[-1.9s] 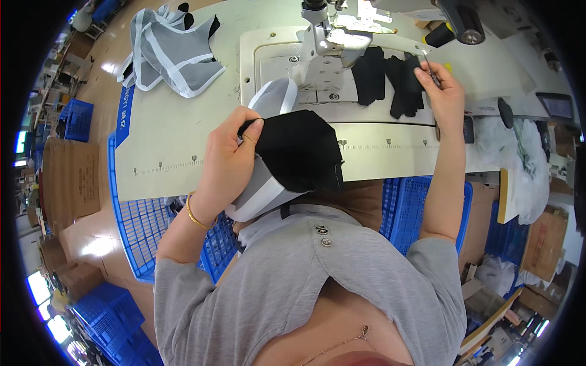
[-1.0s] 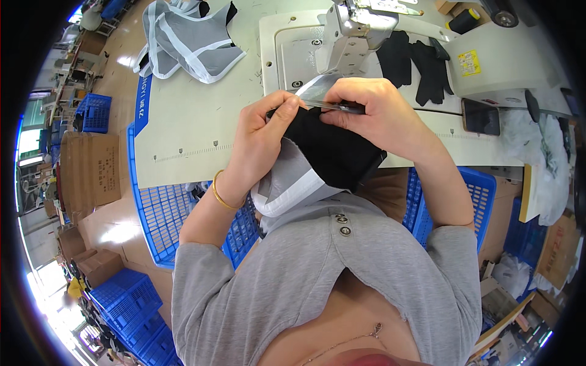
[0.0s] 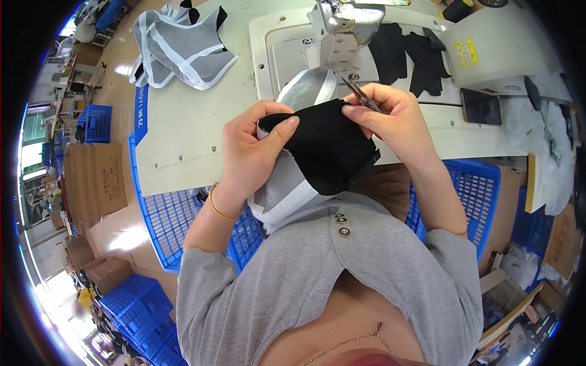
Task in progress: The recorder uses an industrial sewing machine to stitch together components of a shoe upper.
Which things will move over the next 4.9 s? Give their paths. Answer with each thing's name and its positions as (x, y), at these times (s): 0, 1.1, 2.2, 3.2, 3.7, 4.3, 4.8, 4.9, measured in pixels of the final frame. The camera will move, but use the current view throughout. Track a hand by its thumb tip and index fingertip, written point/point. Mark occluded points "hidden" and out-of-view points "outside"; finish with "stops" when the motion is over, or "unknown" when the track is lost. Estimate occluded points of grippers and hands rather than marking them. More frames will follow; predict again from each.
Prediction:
grey and black shoe upper: (307, 154) (307, 157) (277, 105) (290, 54) (287, 44) (284, 46) (272, 60) (275, 92)
metal thread snips: (361, 95) (360, 92) (363, 87) (382, 52) (379, 55) (375, 56) (372, 59) (373, 78)
left hand: (295, 120)/(292, 114) (294, 123)/(291, 118) (293, 57)/(290, 51) (300, 12)/(322, 14) (316, 1)/(332, 2) (322, 1)/outside (315, 21)/(324, 14) (299, 40)/(304, 32)
right hand: (344, 113)/(346, 111) (345, 109)/(348, 107) (339, 90)/(342, 96) (353, 47)/(350, 52) (349, 51)/(346, 56) (347, 51)/(344, 57) (348, 58)/(347, 67) (349, 73)/(352, 78)

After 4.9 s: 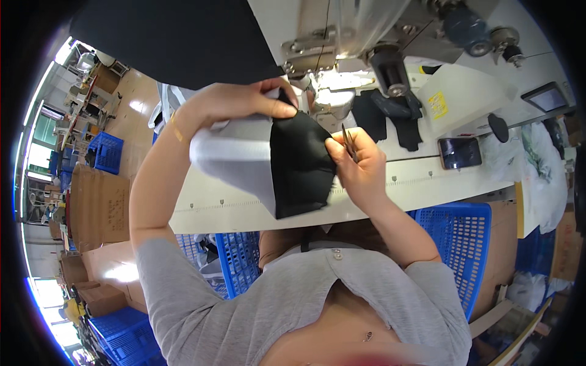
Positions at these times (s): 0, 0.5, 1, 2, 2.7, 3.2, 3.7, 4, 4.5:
grey and black shoe upper: (273, 159) (296, 199) (291, 203) (281, 191) (281, 130) (276, 126) (274, 122) (269, 112) (271, 97)
metal thread snips: (350, 145) (344, 176) (348, 176) (351, 166) (354, 121) (347, 126) (347, 126) (338, 129) (343, 132)
left hand: (291, 118)/(296, 109) (290, 154)/(287, 159) (295, 171)/(294, 164) (292, 158)/(291, 155) (275, 84)/(299, 84) (250, 79)/(263, 69) (235, 40)/(238, 29) (174, 52)/(173, 41) (302, 141)/(307, 126)
right hand: (330, 142)/(333, 146) (325, 177)/(328, 166) (329, 176)/(332, 169) (332, 162)/(335, 165) (330, 124)/(324, 131) (328, 124)/(322, 132) (323, 124)/(318, 130) (318, 125)/(316, 136) (322, 132)/(312, 128)

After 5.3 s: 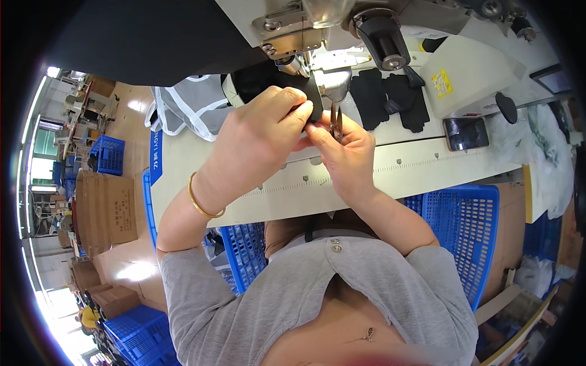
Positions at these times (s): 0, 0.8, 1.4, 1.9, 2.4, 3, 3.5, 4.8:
grey and black shoe upper: (261, 82) (270, 84) (255, 75) (270, 68) (272, 68) (271, 102) (246, 120) (285, 190)
metal thread snips: (336, 123) (332, 129) (329, 105) (325, 104) (327, 106) (340, 115) (328, 137) (304, 130)
left hand: (299, 125)/(308, 108) (295, 137)/(307, 115) (297, 120)/(304, 93) (287, 106)/(297, 85) (284, 100)/(298, 83) (277, 105)/(273, 71) (235, 120)/(232, 111) (286, 154)/(278, 125)
right hand: (312, 126)/(303, 118) (311, 128)/(300, 124) (309, 109)/(295, 100) (304, 111)/(291, 92) (307, 113)/(294, 89) (318, 118)/(304, 101) (303, 143)/(287, 132) (291, 147)/(282, 119)

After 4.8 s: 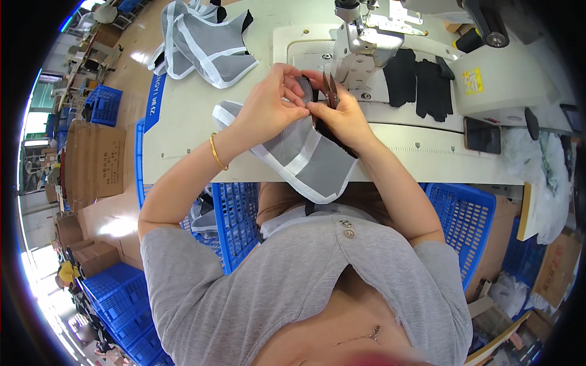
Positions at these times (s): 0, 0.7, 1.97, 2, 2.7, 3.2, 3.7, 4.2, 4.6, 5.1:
grey and black shoe upper: (298, 151) (297, 167) (324, 165) (321, 167) (323, 166) (320, 172) (319, 176) (329, 174) stops
metal thread snips: (331, 91) (342, 102) (345, 129) (344, 128) (357, 131) (354, 163) (345, 173) (357, 151) stops
left hand: (307, 112)/(302, 80) (297, 119)/(301, 92) (314, 131)/(311, 123) (314, 130)/(312, 122) (311, 128)/(312, 128) (300, 126)/(313, 121) (311, 141)/(303, 141) (314, 142)/(316, 137) (315, 144)/(315, 138) (310, 143)/(314, 136)
right hand: (313, 105)/(307, 74) (303, 123)/(305, 100) (331, 127)/(337, 119) (328, 132)/(334, 129) (328, 137)/(339, 140) (341, 154)/(325, 142) (338, 160)/(323, 147) (331, 154)/(335, 145) (334, 157)/(338, 147) (341, 162)/(338, 148)

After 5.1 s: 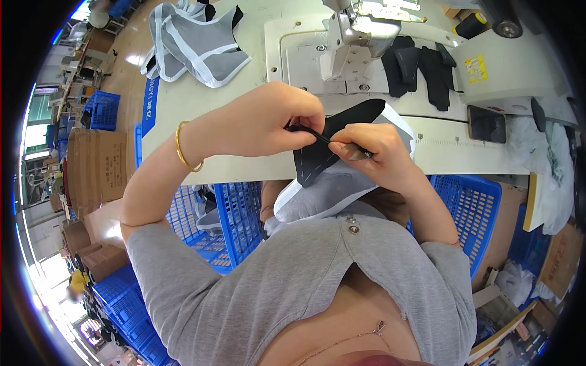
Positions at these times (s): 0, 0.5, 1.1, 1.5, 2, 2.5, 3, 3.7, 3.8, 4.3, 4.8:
grey and black shoe upper: (330, 172) (328, 167) (318, 121) (317, 108) (307, 106) (340, 100) (351, 92) (343, 82) (345, 80) (343, 74) (314, 65)
metal thread snips: (357, 151) (370, 143) (393, 81) (402, 67) (391, 69) (392, 76) (390, 56) (404, 62) (400, 58) (399, 56) (394, 56)
left hand: (307, 142)/(310, 134) (311, 115)/(309, 111) (332, 27)/(332, 25) (329, 21)/(335, 10) (324, 25)/(319, 17) (343, 93)/(359, 59) (345, 79)/(352, 51) (347, 79)/(350, 50) (345, 76)/(348, 46) (342, 79)/(341, 47) (287, 72)/(286, 60)
right hand: (340, 159)/(336, 144) (344, 144)/(345, 135) (366, 73)/(361, 80) (373, 59)/(367, 68) (364, 60)/(359, 67) (365, 66)/(357, 68) (363, 50)/(352, 54) (375, 55)/(364, 56) (373, 53)/(362, 53) (373, 50)/(364, 50) (371, 55)/(364, 62)

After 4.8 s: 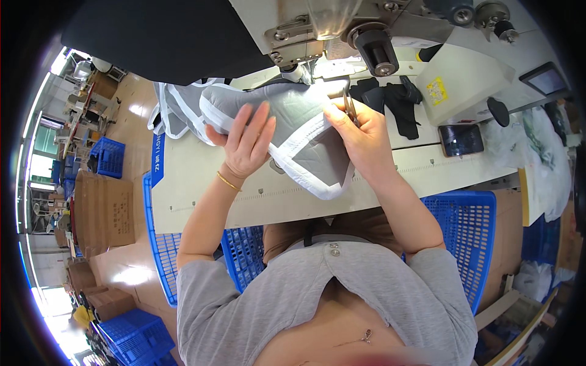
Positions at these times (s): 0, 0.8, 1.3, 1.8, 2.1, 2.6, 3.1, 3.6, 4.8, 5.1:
grey and black shoe upper: (288, 124) (278, 186) (287, 216) (293, 204) (291, 203) (288, 200) (289, 201) (286, 201) (294, 202) (293, 200)
metal thread snips: (349, 105) (321, 180) (345, 177) (349, 171) (350, 167) (351, 182) (348, 173) (345, 181) stops
left hand: (270, 131)/(267, 121) (263, 183)/(270, 179) (303, 182)/(302, 155) (316, 180)/(315, 178) (312, 175)/(313, 171) (297, 144)/(309, 159) (310, 182)/(309, 176) (315, 185)/(313, 179) (305, 179)/(302, 172) (303, 180)/(298, 172)
right hand: (329, 109)/(327, 115) (316, 208)/(315, 197) (340, 190)/(342, 178) (328, 184)/(327, 173) (331, 179)/(324, 172) (333, 182)/(323, 178) (330, 179)/(328, 175) (329, 185)/(327, 177) (331, 183)/(330, 175) (335, 184)/(331, 176)

